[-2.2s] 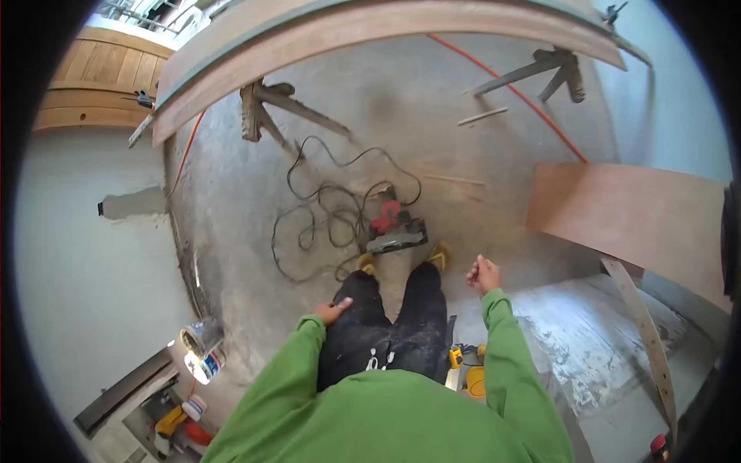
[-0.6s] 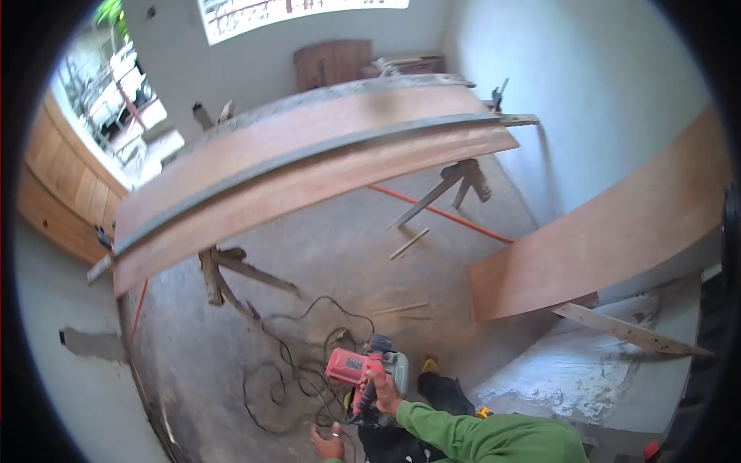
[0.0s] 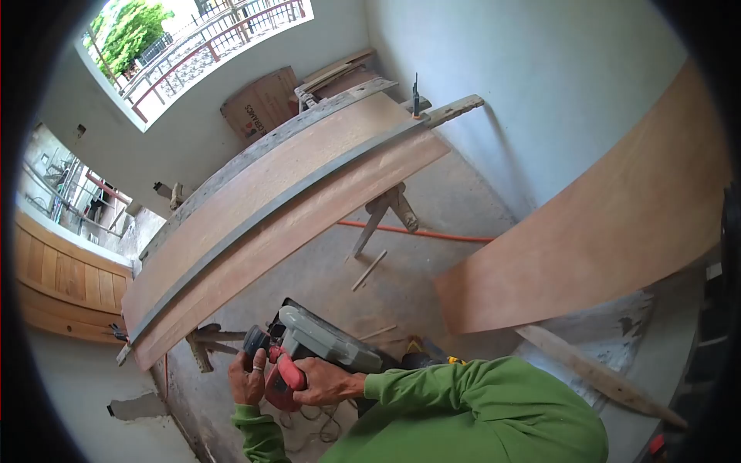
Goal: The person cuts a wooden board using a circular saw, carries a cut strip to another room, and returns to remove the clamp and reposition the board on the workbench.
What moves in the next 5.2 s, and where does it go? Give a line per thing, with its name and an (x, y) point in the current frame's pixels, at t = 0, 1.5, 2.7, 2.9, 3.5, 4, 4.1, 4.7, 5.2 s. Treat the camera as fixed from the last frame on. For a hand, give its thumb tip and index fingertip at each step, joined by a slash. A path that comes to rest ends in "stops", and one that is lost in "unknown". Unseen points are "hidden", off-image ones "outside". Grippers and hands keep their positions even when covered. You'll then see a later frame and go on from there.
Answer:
red and grey circular saw: (296, 351) (441, 46) (449, 77) (448, 73) (442, 75) (445, 89) (442, 71) (448, 73) (446, 82)
left hand: (260, 349)/(255, 354) (426, 94)/(424, 100) (446, 109)/(444, 116) (445, 109)/(444, 118) (458, 93)/(455, 97) (454, 88)/(455, 90) (449, 87)/(449, 89) (438, 92)/(441, 115) (437, 94)/(437, 118)
right hand: (297, 392)/(294, 379) (468, 89)/(459, 89) (476, 102)/(469, 103) (475, 104)/(468, 105) (478, 111)/(465, 110) (483, 112)/(473, 118) (476, 101)/(465, 109) (475, 105)/(466, 106) (473, 107)/(463, 109)

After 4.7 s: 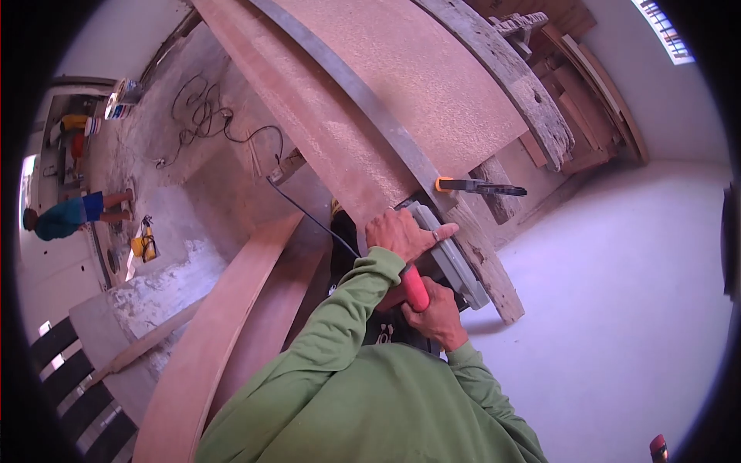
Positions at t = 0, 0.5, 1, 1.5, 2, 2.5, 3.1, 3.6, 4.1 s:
red and grey circular saw: (426, 264) (423, 254) (420, 256) (419, 256) (417, 252) (410, 242) (397, 224) (386, 209) (379, 200)
left hand: (454, 231)/(404, 227) (453, 226)/(405, 220) (451, 228)/(407, 220) (448, 224)/(406, 219) (446, 221)/(403, 214) (438, 208)/(394, 201) (425, 190)/(381, 184) (410, 171)/(371, 174) (396, 151)/(366, 163)
right hand: (406, 305)/(414, 285) (414, 300)/(418, 278) (415, 301)/(420, 283) (413, 297)/(419, 281) (411, 295)/(415, 278) (403, 284)/(408, 269) (391, 269)/(397, 253) (379, 257)/(386, 241) (374, 247)/(378, 233)

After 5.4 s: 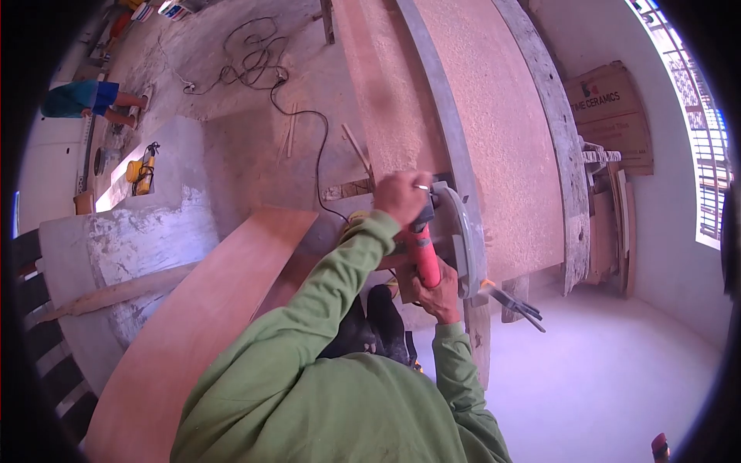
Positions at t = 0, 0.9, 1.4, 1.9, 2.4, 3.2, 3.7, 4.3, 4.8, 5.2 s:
red and grey circular saw: (434, 237) (416, 206) (411, 185) (410, 155) (403, 116) (390, 73) (380, 50) (385, 44) (383, 26) (378, 14)
black power cord: (266, 79) (366, 279) (297, 196) (363, 87) (357, 66) (338, 40) (332, 31) (342, 23) (337, 11) (329, 3)
left hand: (429, 174)/(419, 181) (381, 319)/(379, 306) (293, 179)/(297, 184) (418, 130)/(399, 114) (405, 96)/(393, 76) (390, 50)/(383, 40) (387, 33)/(378, 23) (385, 33)/(378, 21) (382, 19)/(372, 8) (377, 7)/outside
right hand: (415, 276)/(423, 263) (409, 238)/(414, 228) (405, 214)/(412, 208) (401, 188)/(409, 181) (390, 145)/(397, 138) (376, 88)/(385, 86) (374, 73)/(384, 71) (372, 71)/(383, 69) (365, 41)/(374, 40) (362, 29)/(371, 29)

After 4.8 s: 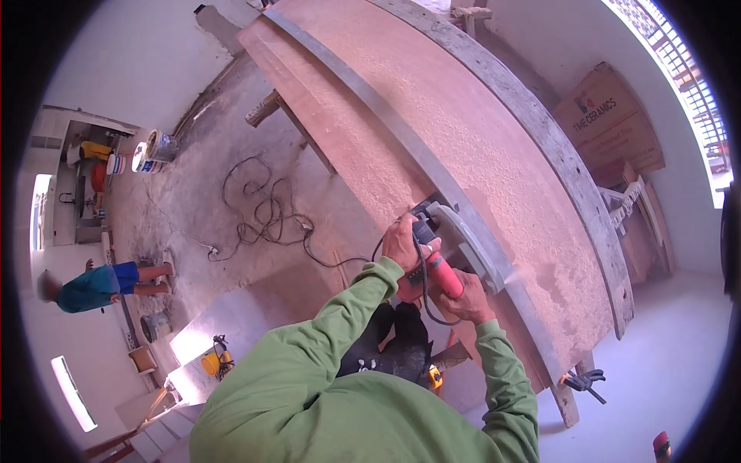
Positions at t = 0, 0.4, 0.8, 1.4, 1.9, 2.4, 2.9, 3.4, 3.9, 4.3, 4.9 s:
red and grey circular saw: (445, 257) (430, 237) (416, 216) (396, 193) (375, 170) (356, 145) (338, 126) (323, 109) (304, 87) (293, 74) (279, 59)
black power cord: (382, 241) (366, 228) (349, 193) (335, 193) (316, 165) (339, 165) (323, 146) (313, 130) (292, 106) (280, 93) (266, 75)
left hand: (438, 241)/(416, 219) (423, 221)/(401, 201) (408, 203)/(388, 185) (389, 178)/(370, 162) (369, 152)/(351, 139) (350, 131)/(335, 121) (334, 111)/(320, 103) (320, 96)/(308, 90) (300, 74)/(293, 68) (290, 66)/(282, 63) (275, 51)/(270, 50)
right hand: (442, 294)/(445, 281) (429, 275)/(435, 264) (413, 256)/(420, 245) (395, 230)/(402, 220) (375, 200)/(381, 192) (356, 174)/(361, 166) (337, 151)/(343, 144) (319, 126)/(324, 122) (295, 101)/(304, 98) (282, 85)/(290, 83) (271, 70)/(277, 67)

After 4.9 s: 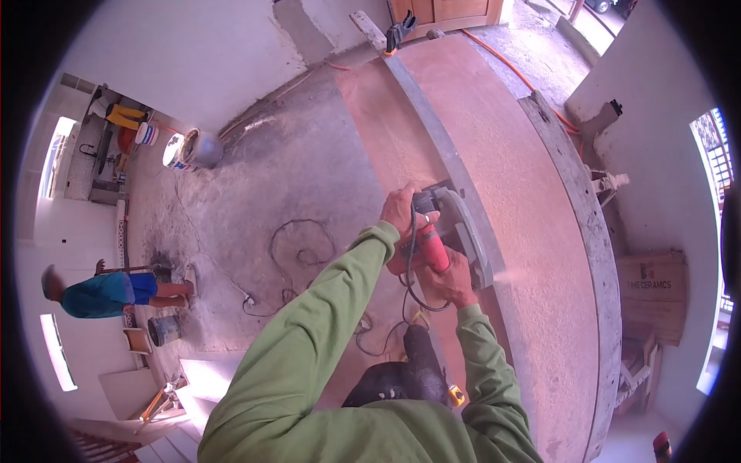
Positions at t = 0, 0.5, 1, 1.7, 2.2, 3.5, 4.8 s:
red and grey circular saw: (439, 240) (426, 205) (417, 179) (398, 141) (390, 125) (378, 127) (375, 125)
black power cord: (411, 252) (398, 219) (388, 191) (369, 146) (365, 135) (325, 165) (321, 135)
left hand: (434, 213)/(420, 195) (420, 182)/(406, 164) (407, 158)/(397, 142) (393, 118)/(385, 110) (383, 107)/(375, 99) (308, 147)/(302, 153) (300, 227)/(299, 222)
right hand: (428, 266)/(434, 256) (415, 230)/(422, 223) (404, 203)/(412, 197) (388, 162)/(396, 159) (378, 140)/(386, 136) stops

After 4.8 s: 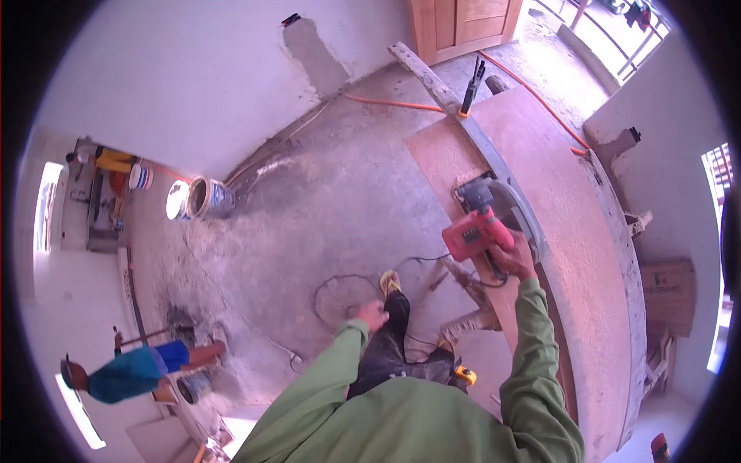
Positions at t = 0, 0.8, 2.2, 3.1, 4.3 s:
red and grey circular saw: (490, 228) (492, 221) (499, 216) (488, 194) (466, 158)
left hand: (388, 316)/(381, 307) (469, 207)/(457, 176) (491, 203)/(479, 191) (481, 181)/(468, 171) (455, 143)/(442, 137)
right hand: (496, 246)/(498, 238) (491, 248)/(498, 240) (492, 249)/(498, 243) (481, 226)/(488, 218) (456, 179)/(463, 174)

